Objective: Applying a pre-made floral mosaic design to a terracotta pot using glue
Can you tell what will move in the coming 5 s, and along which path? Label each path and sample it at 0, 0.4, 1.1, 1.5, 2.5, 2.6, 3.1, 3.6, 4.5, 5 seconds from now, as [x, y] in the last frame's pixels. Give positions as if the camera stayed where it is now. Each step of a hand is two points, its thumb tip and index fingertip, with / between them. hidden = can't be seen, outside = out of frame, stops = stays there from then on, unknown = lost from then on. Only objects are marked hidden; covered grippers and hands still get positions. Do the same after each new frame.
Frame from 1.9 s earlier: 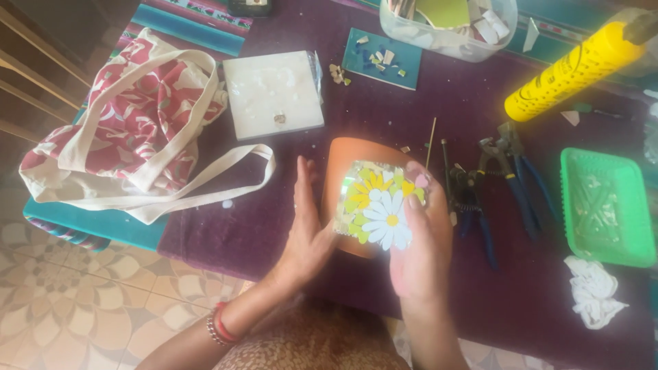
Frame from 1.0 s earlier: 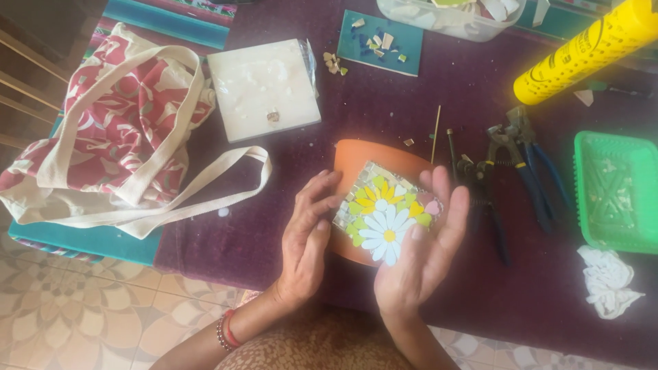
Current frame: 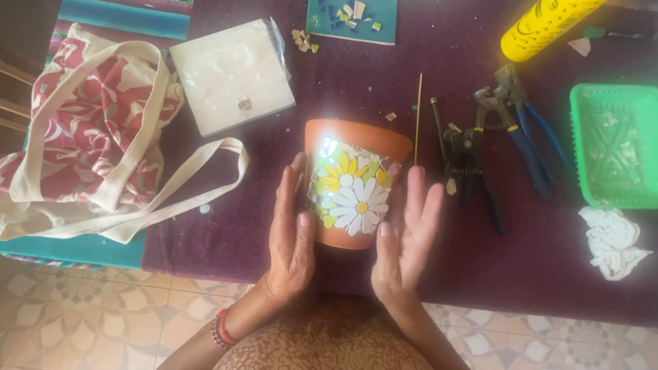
left hand: [305, 215]/[287, 165] [337, 239]/[295, 169] [333, 236]/[293, 171] [331, 239]/[275, 176] [326, 268]/[255, 201] [330, 271]/[263, 203] [337, 275]/[276, 222] [311, 240]/[268, 214] [314, 241]/[311, 236] [324, 252]/[268, 180]
right hand: [383, 223]/[439, 185] [382, 227]/[429, 187] [370, 234]/[378, 228] [378, 239]/[398, 221] [378, 225]/[433, 191] [381, 224]/[434, 189] [386, 218]/[433, 185] [384, 222]/[435, 190] [386, 217]/[433, 185] [379, 239]/[426, 186]

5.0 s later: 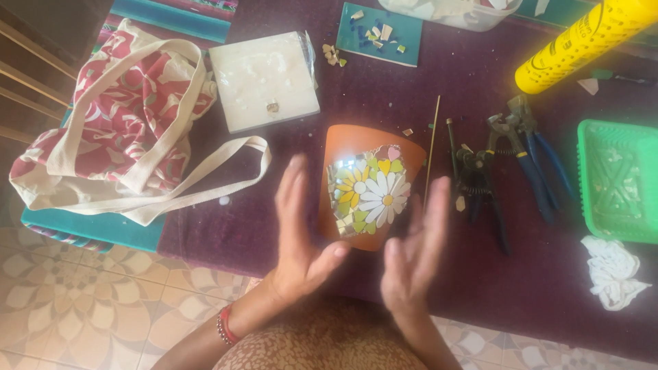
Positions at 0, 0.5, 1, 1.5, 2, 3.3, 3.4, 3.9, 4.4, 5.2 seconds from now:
terracotta pot: [369, 185] [374, 174] [380, 174] stops
floral mosaic on mesh: [369, 191] [377, 179] [383, 176] stops
left hand: [345, 246]/[300, 174] [355, 217]/[324, 153] [367, 222]/[326, 152] [403, 222]/[383, 149] [398, 211]/[364, 144] [408, 225]/[351, 140] [405, 229]/[343, 139] [368, 226]/[328, 166] [368, 223]/[334, 163] [363, 222]/[324, 160]
right hand: [395, 240]/[443, 194] [381, 215]/[427, 169] [419, 207]/[453, 160] [408, 164]/[400, 123] [421, 160]/[414, 114] [415, 166]/[413, 117] [430, 166]/[442, 118] [414, 205]/[438, 172] [395, 197]/[429, 162] [401, 187]/[417, 160]

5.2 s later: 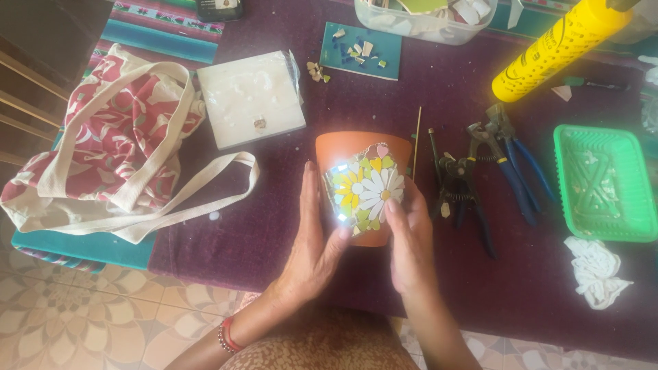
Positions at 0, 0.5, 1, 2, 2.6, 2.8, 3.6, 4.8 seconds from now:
terracotta pot: [363, 186] [362, 186] [363, 186] [375, 156] [396, 62] [393, 62] [382, 83] [382, 83]
floral mosaic on mesh: [365, 189] [363, 189] [364, 189] [375, 167] [377, 112] [374, 112] [370, 118] [356, 203]
left hand: [346, 231]/[308, 172] [345, 194]/[304, 154] [347, 194]/[308, 158] [367, 174]/[331, 113] [363, 117]/[345, 46] [361, 115]/[339, 52] [357, 125]/[336, 95] [341, 193]/[336, 195]
right hand: [381, 195]/[399, 169] [368, 189]/[392, 163] [371, 191]/[394, 165] [382, 176]/[411, 132] [394, 123]/[444, 55] [389, 123]/[439, 53] [380, 125]/[417, 106] [376, 206]/[376, 214]

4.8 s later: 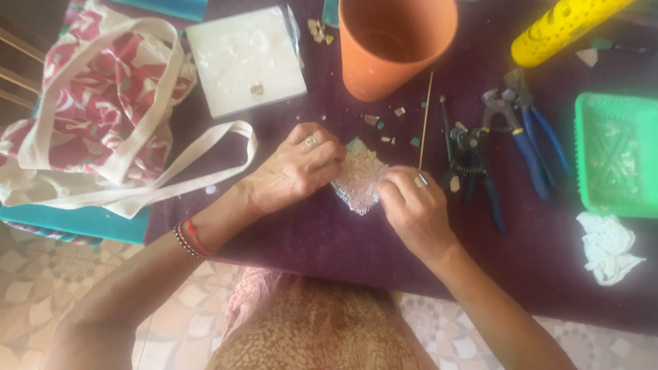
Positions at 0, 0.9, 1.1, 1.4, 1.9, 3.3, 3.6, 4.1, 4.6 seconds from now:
left hand: [344, 166]/[339, 168] [343, 164]/[333, 174] [345, 165]/[334, 175] [342, 167]/[334, 177] [335, 194]/[349, 194] [341, 202]/[356, 169] [336, 203]/[357, 171] [344, 194]/[363, 167] [347, 195]/[361, 166]
right hand: [381, 180]/[381, 189] [377, 186]/[387, 187] [376, 191]/[386, 185] [373, 206]/[387, 180] [352, 262]/[359, 184] [339, 236]/[360, 169] [331, 246]/[357, 170] [322, 248]/[359, 170] [322, 249]/[356, 169]

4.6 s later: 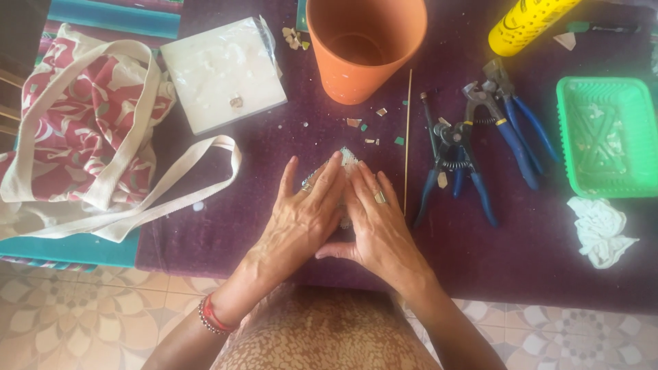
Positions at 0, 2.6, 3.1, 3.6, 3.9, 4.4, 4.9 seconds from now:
yellow glue bottle: [527, 24] hidden [463, 146] [434, 130] [439, 129] [434, 137] [429, 134]
left hand: [335, 202]/[346, 172] [508, 18]/outside [439, 131]/[472, 74] [378, 202]/[373, 125] [390, 193]/[363, 103] [396, 197]/[373, 112] [392, 192]/[369, 111]
right hand: [315, 258]/[342, 175] outside [484, 120]/[428, 94] [402, 160]/[431, 110] [362, 164]/[417, 101] [369, 155]/[435, 106] [377, 161]/[455, 108]

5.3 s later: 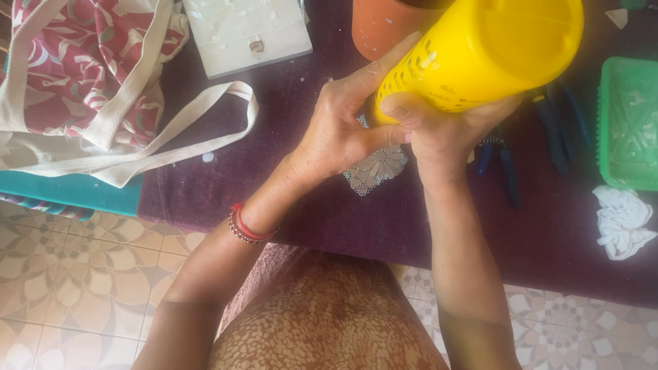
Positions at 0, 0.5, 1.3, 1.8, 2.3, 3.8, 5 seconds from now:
yellow glue bottle: [475, 58] [479, 56] [469, 58] [452, 64] [435, 74] [509, 102] [508, 42]
left hand: [420, 135]/[409, 42] [422, 131]/[411, 43] [412, 141]/[400, 50] [398, 147]/[382, 63] [387, 165]/[365, 77] [450, 191]/[438, 101] [448, 138]/[447, 47]
right hand: [403, 99]/[499, 38] [402, 101]/[502, 34] [395, 102]/[488, 32] [380, 119]/[460, 37] [370, 148]/[460, 47] [440, 143]/[488, 100] [426, 69]/[469, 66]

